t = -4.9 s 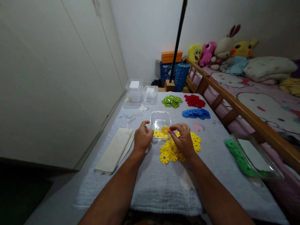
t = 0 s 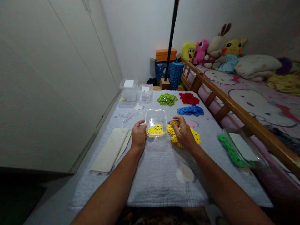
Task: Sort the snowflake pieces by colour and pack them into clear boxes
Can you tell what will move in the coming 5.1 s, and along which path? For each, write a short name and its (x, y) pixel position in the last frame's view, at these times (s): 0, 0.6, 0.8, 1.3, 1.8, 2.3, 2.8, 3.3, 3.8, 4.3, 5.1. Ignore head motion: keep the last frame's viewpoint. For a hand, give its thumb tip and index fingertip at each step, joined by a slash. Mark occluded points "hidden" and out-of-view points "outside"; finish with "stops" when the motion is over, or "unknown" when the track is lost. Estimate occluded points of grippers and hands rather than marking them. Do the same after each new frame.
yellow snowflake piece: hidden hidden hidden (171, 125) (162, 124) hidden hidden hidden hidden hidden hidden
yellow snowflake piece: hidden hidden hidden hidden hidden hidden (170, 120) (159, 125) hidden hidden hidden
right hand: (173, 124)/(170, 118) (173, 119)/(170, 117) (170, 127)/(170, 127) (171, 123)/(171, 125) (167, 120)/(165, 120) (171, 126)/(171, 125) (172, 122)/(170, 121) (163, 122)/(160, 122) (183, 118)/(181, 115) (184, 124)/(182, 124) (181, 123)/(181, 123)

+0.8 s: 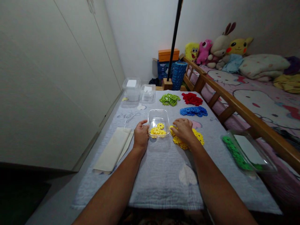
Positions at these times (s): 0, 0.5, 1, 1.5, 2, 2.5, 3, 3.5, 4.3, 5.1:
yellow snowflake piece: hidden (173, 126) (164, 124) hidden hidden hidden hidden hidden hidden hidden
yellow snowflake piece: hidden hidden hidden hidden (172, 121) (161, 125) hidden hidden hidden hidden
right hand: (172, 128)/(172, 127) (173, 123)/(173, 125) (169, 121)/(167, 120) (173, 126)/(173, 125) (175, 122)/(172, 121) (165, 123)/(162, 122) (186, 118)/(183, 116) (186, 125)/(185, 125) (183, 123)/(183, 123) (173, 119)/(171, 117)

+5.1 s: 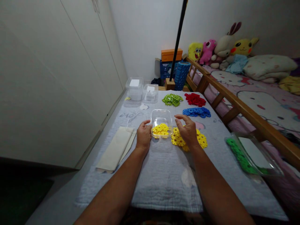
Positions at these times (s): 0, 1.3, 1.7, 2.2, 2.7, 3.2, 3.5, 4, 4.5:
yellow snowflake piece: hidden (171, 119) (164, 121) (164, 121) (164, 121) (164, 121) hidden hidden hidden
yellow snowflake piece: hidden hidden hidden hidden (181, 130) (172, 121) hidden hidden hidden
right hand: (177, 120)/(175, 118) (176, 121)/(175, 122) (174, 120)/(173, 116) (182, 126)/(181, 126) (182, 132)/(182, 132) (176, 121)/(175, 122) (173, 120)/(171, 118) (180, 125)/(179, 123) (179, 130)/(177, 129)

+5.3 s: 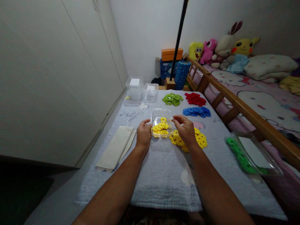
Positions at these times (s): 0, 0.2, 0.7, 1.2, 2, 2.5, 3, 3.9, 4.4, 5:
yellow snowflake piece: hidden hidden (174, 134) (179, 121) hidden hidden hidden hidden hidden hidden
yellow snowflake piece: hidden hidden hidden hidden hidden hidden hidden hidden (174, 137) (171, 123)
right hand: (174, 120)/(172, 119) (178, 120)/(176, 120) (174, 137)/(173, 135) (180, 120)/(184, 122) (180, 123)/(179, 122) (180, 135)/(179, 134) (181, 121)/(182, 122) (176, 130)/(176, 131) (176, 139)/(176, 139) (175, 122)/(176, 121)

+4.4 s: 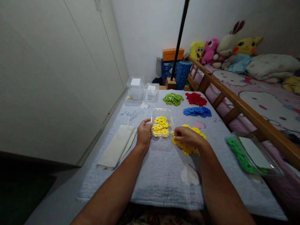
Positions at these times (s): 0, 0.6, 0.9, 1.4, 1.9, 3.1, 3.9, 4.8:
yellow snowflake piece: (174, 137) (171, 122) hidden hidden hidden hidden hidden hidden
yellow snowflake piece: hidden (176, 133) (176, 133) (176, 134) (176, 121) hidden hidden hidden
right hand: (176, 139)/(176, 139) (175, 121)/(176, 121) (179, 123)/(178, 120) (178, 135)/(177, 133) (179, 121)/(179, 122) (182, 134)/(183, 133) (175, 119)/(176, 117) (191, 129)/(189, 127)

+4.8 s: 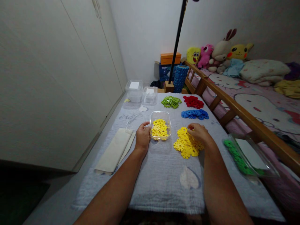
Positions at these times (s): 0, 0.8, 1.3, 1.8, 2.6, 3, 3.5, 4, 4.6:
yellow snowflake piece: hidden hidden hidden hidden (194, 129) (174, 124) hidden hidden hidden
right hand: (189, 131)/(187, 130) (182, 128)/(183, 128) (179, 121)/(178, 119) (195, 133)/(193, 131) (195, 129)/(192, 127) (174, 123)/(175, 121) (183, 120)/(182, 118) (185, 135)/(185, 131) (182, 128)/(183, 127)

